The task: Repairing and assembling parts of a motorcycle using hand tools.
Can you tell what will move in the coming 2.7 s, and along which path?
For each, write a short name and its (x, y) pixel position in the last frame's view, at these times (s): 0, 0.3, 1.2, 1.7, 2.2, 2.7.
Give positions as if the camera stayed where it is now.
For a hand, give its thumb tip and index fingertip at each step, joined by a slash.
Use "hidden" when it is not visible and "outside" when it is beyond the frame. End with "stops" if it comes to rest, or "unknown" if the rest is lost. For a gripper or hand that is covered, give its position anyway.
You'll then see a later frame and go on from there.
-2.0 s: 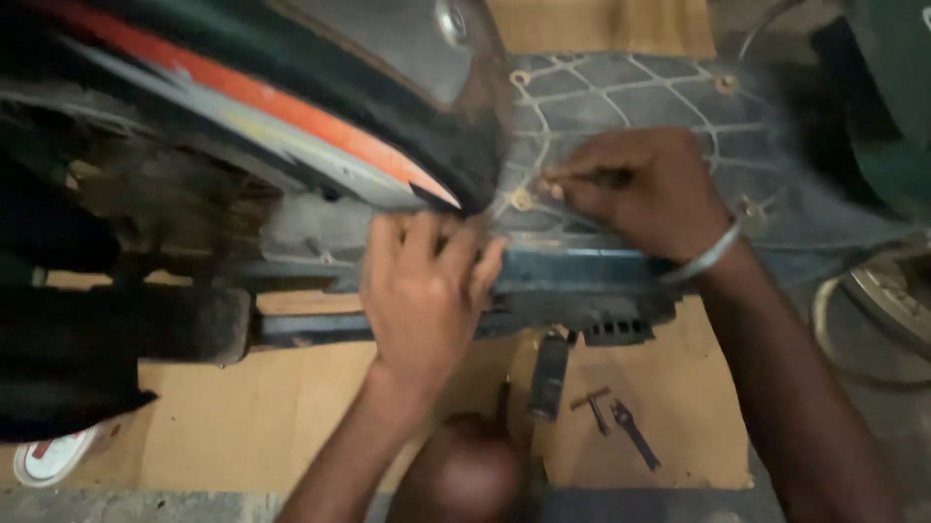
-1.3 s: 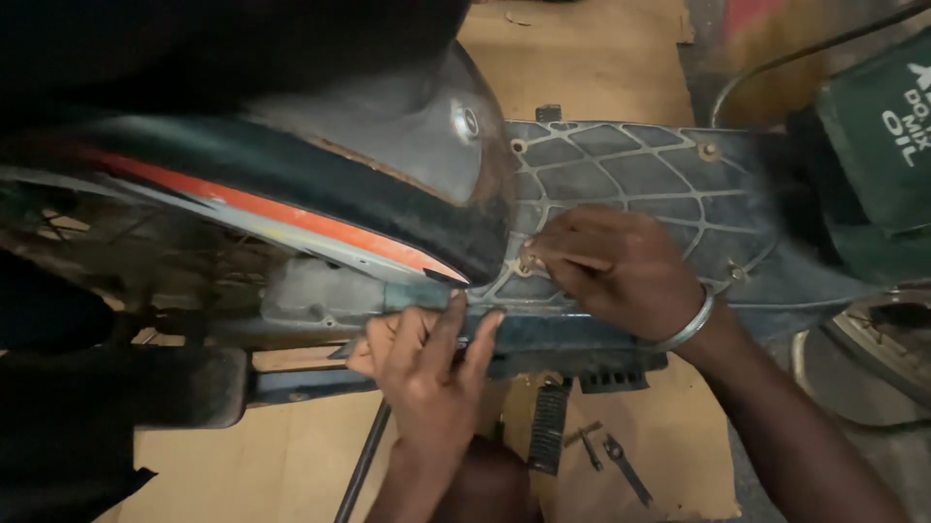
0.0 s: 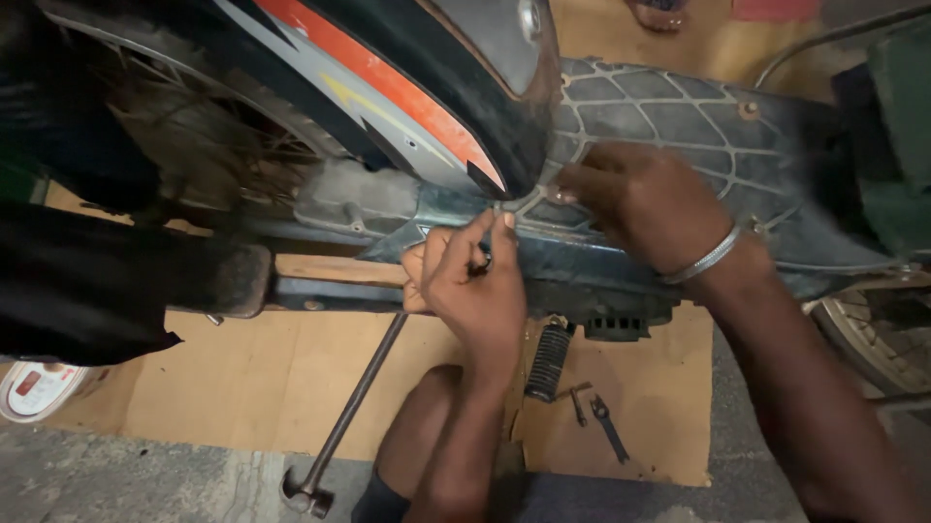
rusty bolt with washer: (557, 195) (557, 188) hidden hidden hidden (536, 198)
left hand: (507, 223)/(496, 213) (522, 248)/(499, 214) (537, 282)/(529, 221) (553, 273)/(524, 218) (556, 267)/(530, 218) (542, 265)/(519, 219)
right hand: (590, 206)/(562, 181) (580, 197)/(562, 172) (543, 189)/(564, 185) unknown

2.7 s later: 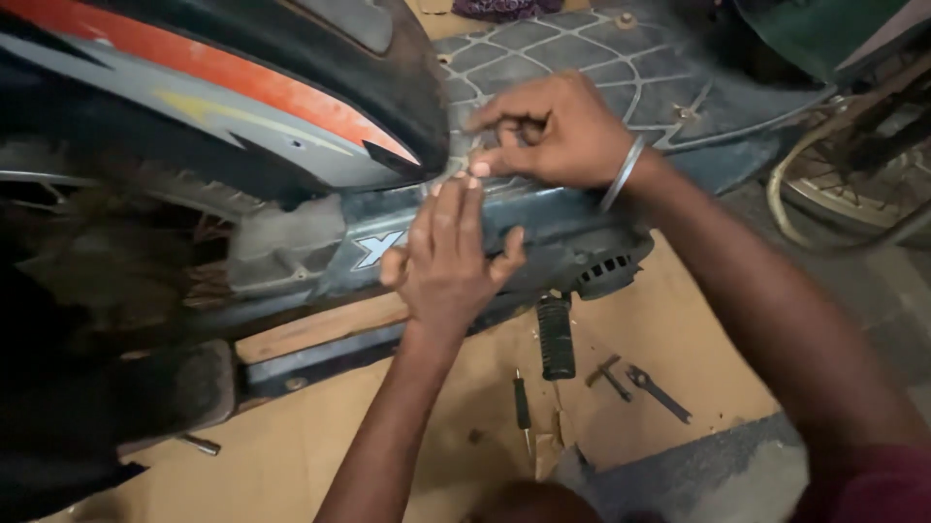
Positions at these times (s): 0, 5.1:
left hand: (513, 220)/(470, 182) (469, 229)/(447, 163)
right hand: (483, 165)/(478, 136) (507, 136)/(505, 126)

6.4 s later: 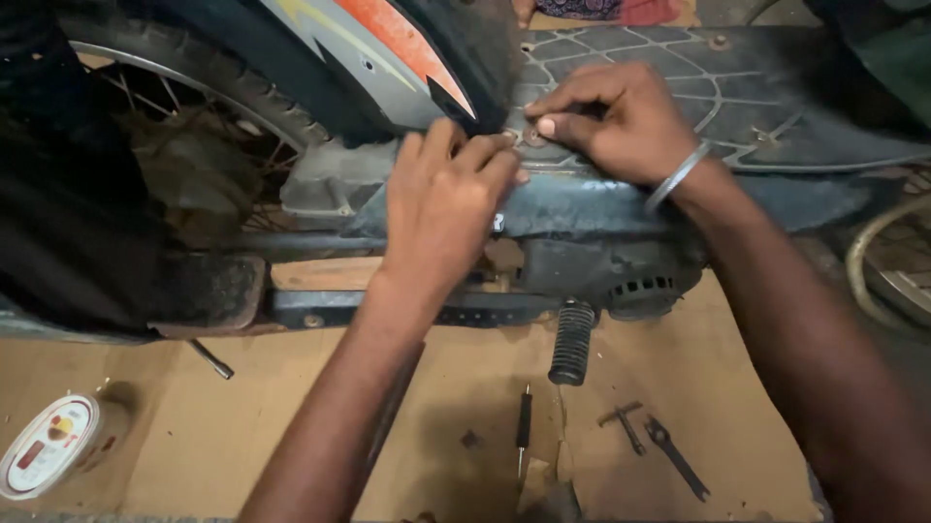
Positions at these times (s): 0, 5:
left hand: (520, 179)/(511, 156) (514, 254)/(507, 174)
right hand: (543, 125)/(533, 109) (544, 143)/(543, 142)

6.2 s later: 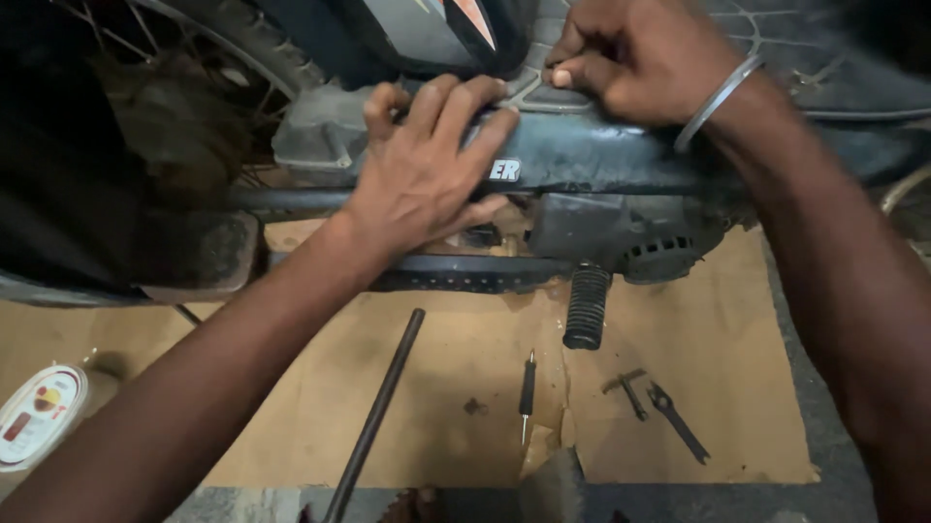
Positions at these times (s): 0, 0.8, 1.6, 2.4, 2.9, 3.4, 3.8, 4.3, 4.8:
left hand: (502, 203)/(504, 114) (505, 204)/(519, 96) (511, 198)/(523, 99) (512, 203)/(530, 95) (518, 200)/(525, 93) (512, 202)/(530, 92) (511, 203)/(528, 94) (512, 200)/(528, 92) (513, 198)/(522, 100)
right hand: (558, 75)/(565, 70) (561, 83)/(571, 67) (563, 63)/(557, 39) (552, 77)/(567, 38) (556, 65)/(571, 12) (557, 67)/(563, 25) (553, 70)/(563, 28) (552, 68)/(559, 28) (554, 62)/(553, 53)

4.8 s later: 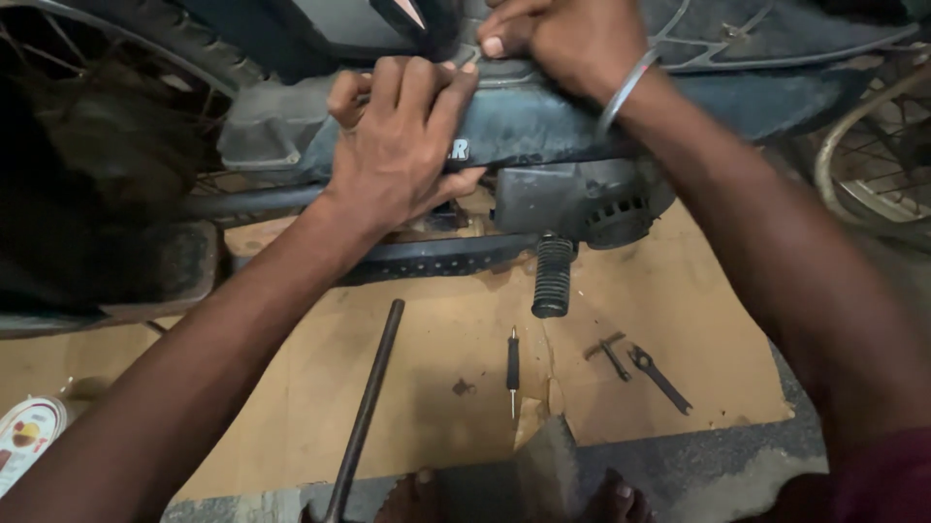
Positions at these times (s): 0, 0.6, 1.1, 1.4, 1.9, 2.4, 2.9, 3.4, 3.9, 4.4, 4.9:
small silver bolt: hidden hidden hidden (553, 32) outside outside outside (512, 18) (514, 24) (523, 35) hidden
left hand: (468, 177)/(461, 76) (474, 174)/(468, 63) (472, 173)/(468, 66) (480, 175)/(473, 65) (513, 56)/(505, 62) (508, 77)/(498, 20) (476, 66)/outside (506, 31)/outside (515, 38)/(502, 18) (513, 46)/(507, 21) outside
right hand: (491, 36)/(490, 26) (497, 34)/outside outside outside outside outside outside (523, 35)/outside (536, 26)/outside (557, 13)/outside outside

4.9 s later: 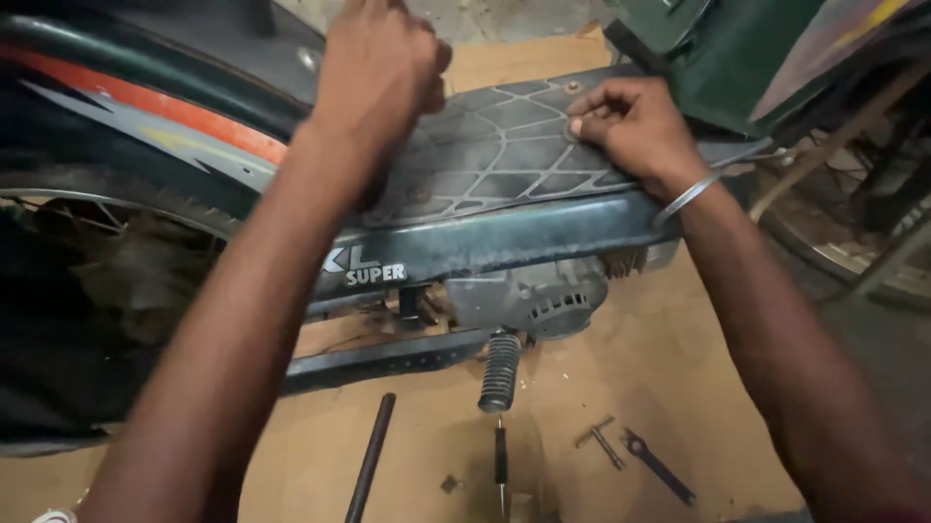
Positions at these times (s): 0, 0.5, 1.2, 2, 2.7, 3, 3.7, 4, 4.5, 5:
left hand: (421, 89)/(416, 69) (415, 111)/(407, 77) (398, 93)/(408, 75) (410, 95)/(418, 80) (415, 82)/(415, 60) (412, 102)/(415, 91) (446, 253)/(414, 200) (440, 250)/(416, 205) (426, 240)/(417, 205) (415, 237)/(412, 199)
right hand: (576, 126)/(576, 117) (580, 128)/(581, 120) (581, 128)/(584, 119) (580, 127)/(580, 118) (573, 122)/(577, 115) (563, 127)/(573, 123) (426, 178)/(417, 169) (429, 187)/(418, 175) (421, 182)/(422, 170) (483, 258)/(494, 244)

